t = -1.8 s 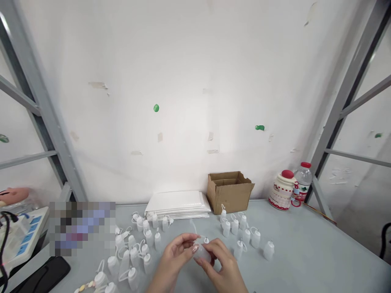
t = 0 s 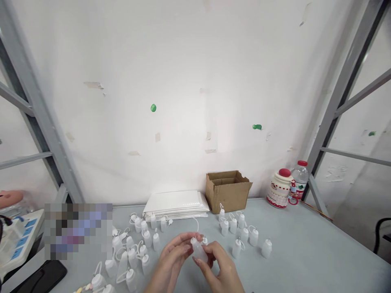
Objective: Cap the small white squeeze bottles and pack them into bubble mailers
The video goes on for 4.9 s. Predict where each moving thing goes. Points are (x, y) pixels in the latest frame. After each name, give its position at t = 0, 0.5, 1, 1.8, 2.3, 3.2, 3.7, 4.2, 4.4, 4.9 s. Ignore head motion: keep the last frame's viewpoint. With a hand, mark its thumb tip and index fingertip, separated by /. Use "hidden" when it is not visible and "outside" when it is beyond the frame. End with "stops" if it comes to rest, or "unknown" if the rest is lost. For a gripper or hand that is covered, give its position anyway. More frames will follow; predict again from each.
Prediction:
right hand: (199, 258)/(199, 257) (199, 260)/(199, 255) (196, 259)/(199, 261) (201, 257)/(199, 254) (199, 260)/(199, 262) (199, 263)/(199, 263) (200, 263)/(199, 262) (194, 258)/(199, 265) stops

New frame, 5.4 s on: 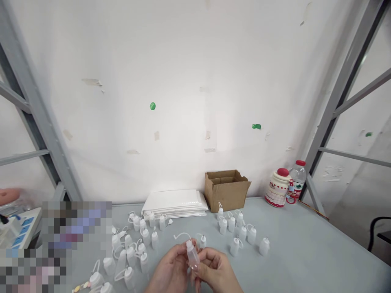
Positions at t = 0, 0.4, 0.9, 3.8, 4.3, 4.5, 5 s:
small white squeeze bottle with tethered cap: (192, 255) (197, 250) (197, 253) (205, 242) (199, 247) stops
left hand: (190, 243)/(195, 242) (189, 244)/(198, 235) (193, 241)/(201, 240) (188, 229)/(191, 226) (194, 238)/(195, 230) (194, 237)/(193, 227) (190, 235)/(190, 225)
right hand: (194, 262)/(195, 267) (195, 258)/(198, 259) (194, 260)/(197, 262) unknown

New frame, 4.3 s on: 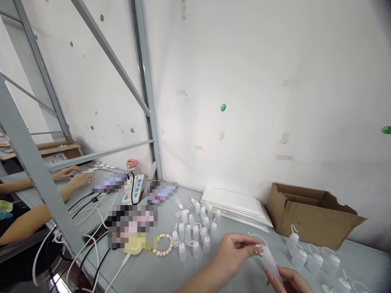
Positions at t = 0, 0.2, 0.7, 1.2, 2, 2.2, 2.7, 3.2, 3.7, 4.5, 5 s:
small white squeeze bottle with tethered cap: (270, 264) (268, 265) (267, 265) (268, 266) (267, 266) (267, 266) (260, 263) (258, 262) (262, 264) (263, 263) (258, 265)
left hand: (264, 250)/(263, 242) (264, 249)/(259, 238) (257, 244)/(253, 234) (261, 247)/(255, 235) (260, 248)/(258, 245) (258, 247)/(257, 243) (258, 246)/(254, 242) (256, 246)/(251, 241) (254, 242)/(250, 238) (258, 255)/(260, 252) (255, 247)/(254, 251)

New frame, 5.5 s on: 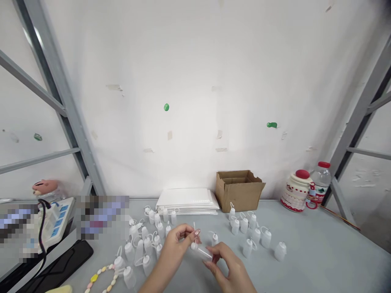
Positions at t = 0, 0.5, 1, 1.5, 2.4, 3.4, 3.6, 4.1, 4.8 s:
left hand: (199, 229)/(197, 239) (203, 242)/(203, 241) (199, 233)/(199, 234) (189, 219)/(191, 214) (192, 222)/(194, 228) (193, 222)/(195, 229) (193, 222)/(195, 230) (195, 223)/(198, 231) (189, 219)/(201, 231)
right hand: (210, 262)/(206, 256) (211, 256)/(209, 252) (209, 258)/(207, 254) (207, 257)/(208, 259) (210, 252)/(211, 255) stops

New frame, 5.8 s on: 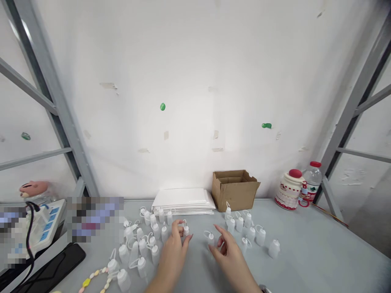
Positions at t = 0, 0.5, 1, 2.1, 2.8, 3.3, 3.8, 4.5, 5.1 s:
small white squeeze bottle with tethered cap: (211, 240) (218, 232) stops
small white squeeze bottle with tethered cap: (243, 246) (243, 246) (243, 246) (243, 246) (243, 246) (243, 246) (243, 246) (219, 246) (215, 251)
white bubble mailer: (182, 197) (182, 197) (182, 197) (183, 201) (215, 214) (211, 258) (214, 266) (215, 270) (211, 273)
left hand: (190, 232)/(185, 223) (186, 230)/(179, 213) (191, 232)/(182, 213) (187, 191)/(186, 186) (209, 242)/(204, 235) (188, 218)/(201, 214) (209, 246)/(214, 251) (208, 240)/(213, 254) (208, 243)/(205, 262)
right hand: (211, 243)/(213, 226) (217, 229)/(215, 229) (216, 231)/(219, 218) (220, 237)/(219, 221) (238, 225)/(223, 223) (216, 249)/(217, 266) (240, 223)/(244, 221) (217, 245)/(214, 246) (216, 252)/(212, 256)

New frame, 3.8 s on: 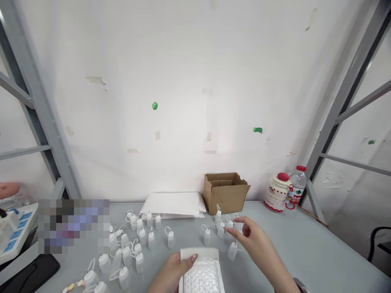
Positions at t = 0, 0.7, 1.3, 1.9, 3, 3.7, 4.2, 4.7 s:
small white squeeze bottle with tethered cap: (207, 237) (207, 237) (207, 237) (207, 237) (207, 237) (207, 237) (207, 240) (199, 260)
small white squeeze bottle with tethered cap: (233, 251) (207, 253) (203, 258) hidden hidden hidden hidden hidden
white bubble mailer: (201, 275) (201, 279) (197, 283) (197, 280) (192, 281) (196, 283) stops
left hand: (198, 253)/(203, 257) (196, 247)/(201, 260) (196, 250)/(193, 270) (194, 248)/(197, 264) (190, 244)/(194, 254) (193, 248)/(189, 267) (192, 246)/(188, 263) (192, 244)/(196, 261)
right hand: (229, 227)/(233, 225) (205, 252)/(202, 252) (204, 259)/(200, 262) (206, 252)/(201, 254) (196, 264)/(194, 268) (210, 237)/(209, 232) (209, 232)/(207, 238) (200, 242)/(201, 251)

